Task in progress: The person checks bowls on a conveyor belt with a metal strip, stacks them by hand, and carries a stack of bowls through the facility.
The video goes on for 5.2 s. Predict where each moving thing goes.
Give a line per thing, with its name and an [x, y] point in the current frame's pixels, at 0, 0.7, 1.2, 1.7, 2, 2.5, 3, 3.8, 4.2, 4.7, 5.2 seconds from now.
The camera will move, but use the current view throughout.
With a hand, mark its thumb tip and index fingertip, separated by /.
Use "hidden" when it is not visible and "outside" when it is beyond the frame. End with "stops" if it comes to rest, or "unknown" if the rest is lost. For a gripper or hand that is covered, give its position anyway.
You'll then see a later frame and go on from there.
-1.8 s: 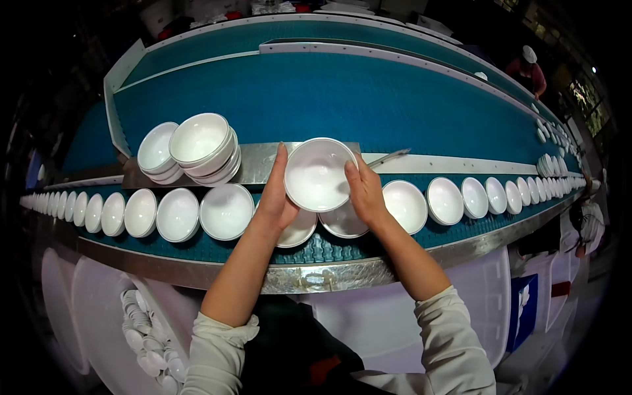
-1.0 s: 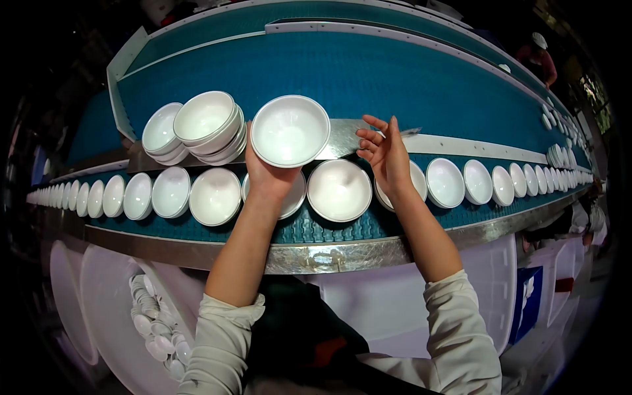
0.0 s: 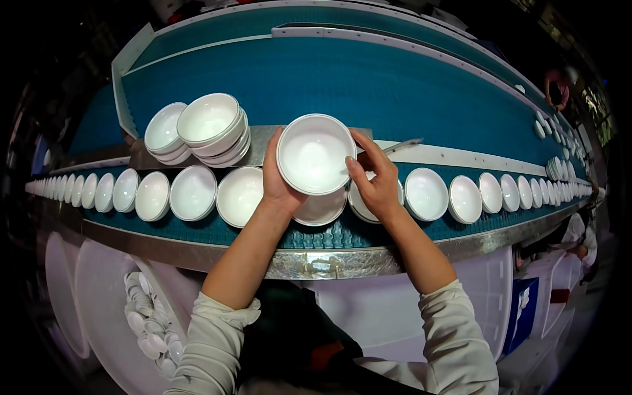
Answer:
white bowl: [316, 154] [348, 148] [374, 154] [350, 144] [321, 143] [306, 141] [305, 139] [328, 142] [346, 146] [342, 145] [326, 142]
right hand: [346, 162]/[352, 132] [359, 155]/[364, 125] [376, 156]/[380, 128] [430, 165]/[428, 147] [392, 174]/[392, 163] [403, 146]/[398, 133] [430, 135]/[425, 137] [429, 142]/[429, 135] [429, 150]/[427, 145] [452, 142]/[450, 136] [397, 192]/[402, 168]

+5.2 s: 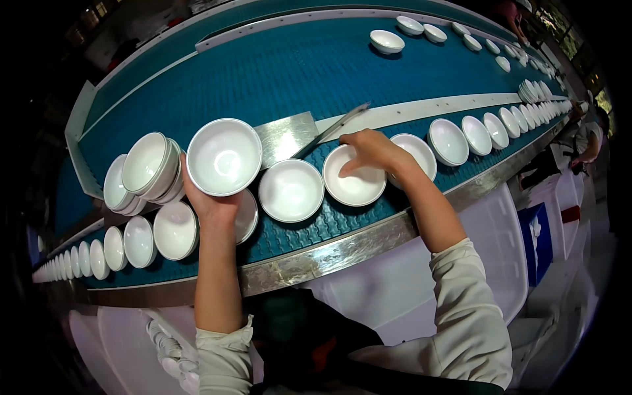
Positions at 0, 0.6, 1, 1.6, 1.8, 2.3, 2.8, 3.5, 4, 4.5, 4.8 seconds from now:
white bowl: [224, 157] [228, 158] [209, 160] [138, 267] [132, 286] [155, 254] [104, 282] [104, 282] [104, 282] [104, 282] hidden
white bowl: hidden [367, 178] [367, 178] [211, 228] [187, 232] [239, 160] [248, 162] [248, 162] [248, 162] [248, 162] [241, 160]
left hand: [182, 155]/[208, 136] [186, 157]/[211, 138] [171, 163]/[197, 140] [121, 265]/[130, 232] [121, 291]/[128, 265] [147, 254]/[146, 253] [177, 251]/[172, 244] [229, 178]/[220, 171] [281, 201]/[276, 197] [212, 171]/[204, 165] [218, 176]/[201, 166]
right hand: [343, 176]/[343, 147] [331, 125]/[329, 115] [323, 138]/[320, 131] [215, 216]/[222, 203] [192, 205]/[194, 196] [264, 149]/[273, 155] [327, 124]/[318, 121] [338, 144]/[341, 142] [347, 132]/[349, 132] [340, 139]/[344, 138] [325, 141]/[329, 141]

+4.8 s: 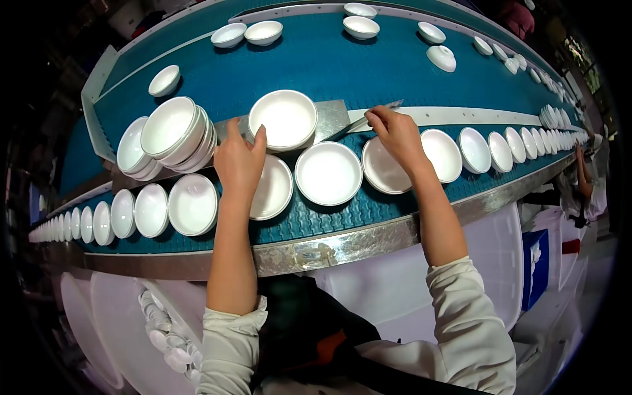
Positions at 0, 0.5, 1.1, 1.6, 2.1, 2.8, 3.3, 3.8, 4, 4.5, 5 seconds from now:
white bowl: [282, 119] [260, 114] [258, 130] stops
left hand: [259, 131]/[240, 119] [237, 128]/[218, 117] [336, 167]/[331, 140] [321, 168]/[319, 140] [311, 171]/[313, 145] [325, 180]/[321, 148] [318, 198]/[319, 171] [336, 207]/[323, 172] [299, 201]/[303, 174] [330, 216]/[319, 179] [328, 216]/[314, 178]
right hand: [369, 114]/[371, 116] [362, 120]/[362, 120] [352, 133]/[356, 134] [356, 132]/[362, 134] [358, 145]/[362, 139] [367, 142]/[372, 138] [363, 144]/[365, 141] [347, 155]/[349, 153] [356, 145]/[357, 142] [343, 154]/[347, 153] [350, 162]/[358, 163]

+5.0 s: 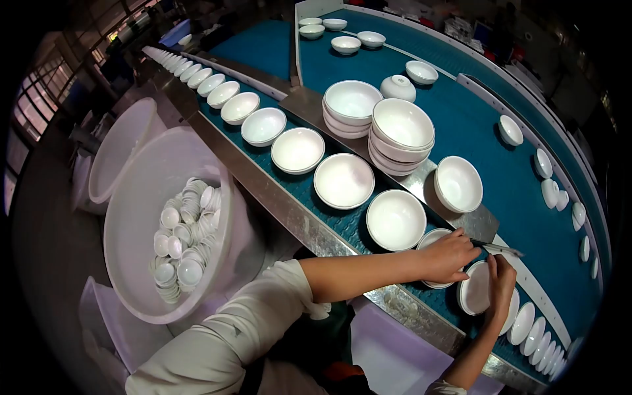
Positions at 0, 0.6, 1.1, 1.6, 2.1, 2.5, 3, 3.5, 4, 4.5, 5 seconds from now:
left hand: [462, 276]/[476, 251] [459, 274]/[475, 251] [448, 253]/[468, 242] [450, 265]/[463, 252] [466, 279]/[480, 258] [467, 263]/[481, 250] [459, 259]/[474, 245] [463, 268]/[473, 254] [469, 280]/[481, 262] [474, 270]/[489, 255] [470, 257]/[480, 245]
right hand: [491, 257]/[491, 260] [485, 256]/[487, 266] [496, 257]/[497, 259] [495, 258]/[494, 257] [492, 261]/[491, 263] [500, 258]/[500, 258] [504, 264]/[503, 264] [498, 268]/[497, 268] [503, 265]/[501, 264] [496, 265]/[494, 266] [513, 260]/[508, 261]

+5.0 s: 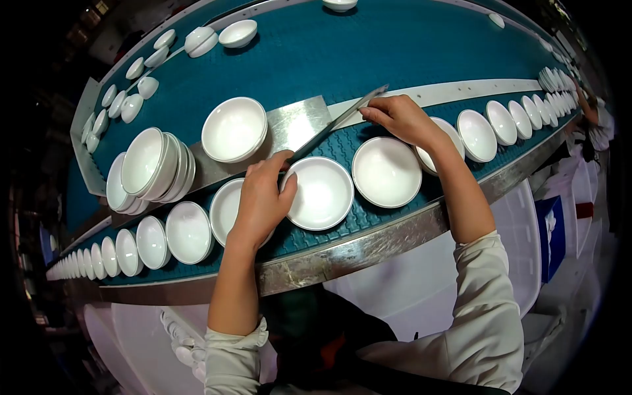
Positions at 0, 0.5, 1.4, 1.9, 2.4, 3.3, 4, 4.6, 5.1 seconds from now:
white bowl: hidden [327, 191] [194, 212] [227, 197] [236, 112] [257, 97] stops
white bowl: hidden hidden [183, 237] [229, 216] [238, 133] hidden hidden hidden hidden
white bowl: [118, 181] [118, 181] [118, 181] [118, 181] [115, 185] [76, 230] [96, 261] [64, 256] hidden
white bowl: [143, 161] [143, 161] [143, 161] [143, 161] [143, 161] [149, 165] [93, 253] [77, 252] hidden
left hand: [292, 178]/[290, 156] [156, 155]/[174, 147] [172, 249]/[163, 242] [151, 223]/[143, 219] [106, 185]/[103, 191] [79, 248]/[79, 241] [102, 272]/[107, 270] [83, 249]/[76, 238] [165, 111]/[160, 101]
right hand: [362, 112]/[365, 117] [316, 169]/[322, 158] [181, 184]/[195, 178] [197, 187]/[219, 178] [220, 84]/[234, 76] [147, 151]/[156, 140] [95, 234]/[97, 232] [131, 334]/[119, 327] [369, 70]/[351, 65]

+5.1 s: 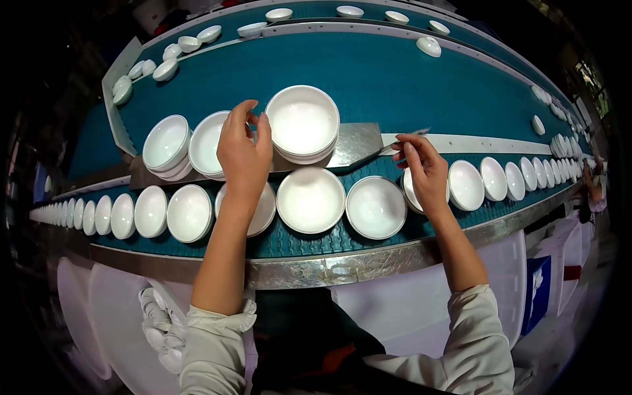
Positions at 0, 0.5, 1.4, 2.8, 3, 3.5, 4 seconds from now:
white bowl: hidden hidden hidden [171, 269] [160, 277] [154, 281] [187, 252]
white bowl: hidden hidden hidden [137, 208] [130, 219] [98, 235] [98, 235]
left hand: [261, 118]/[255, 107] [304, 121]/[303, 111] [246, 125]/[243, 118] [146, 279]/[145, 280] [139, 293]/[138, 293] [135, 297]/[135, 299] [148, 273]/[154, 273]
right hand: [407, 146]/[397, 137] [486, 156]/[480, 141] [406, 170]/[397, 162] [154, 167]/[155, 161] [141, 191]/[141, 187] [127, 219]/[127, 210] [194, 259]/[194, 248]

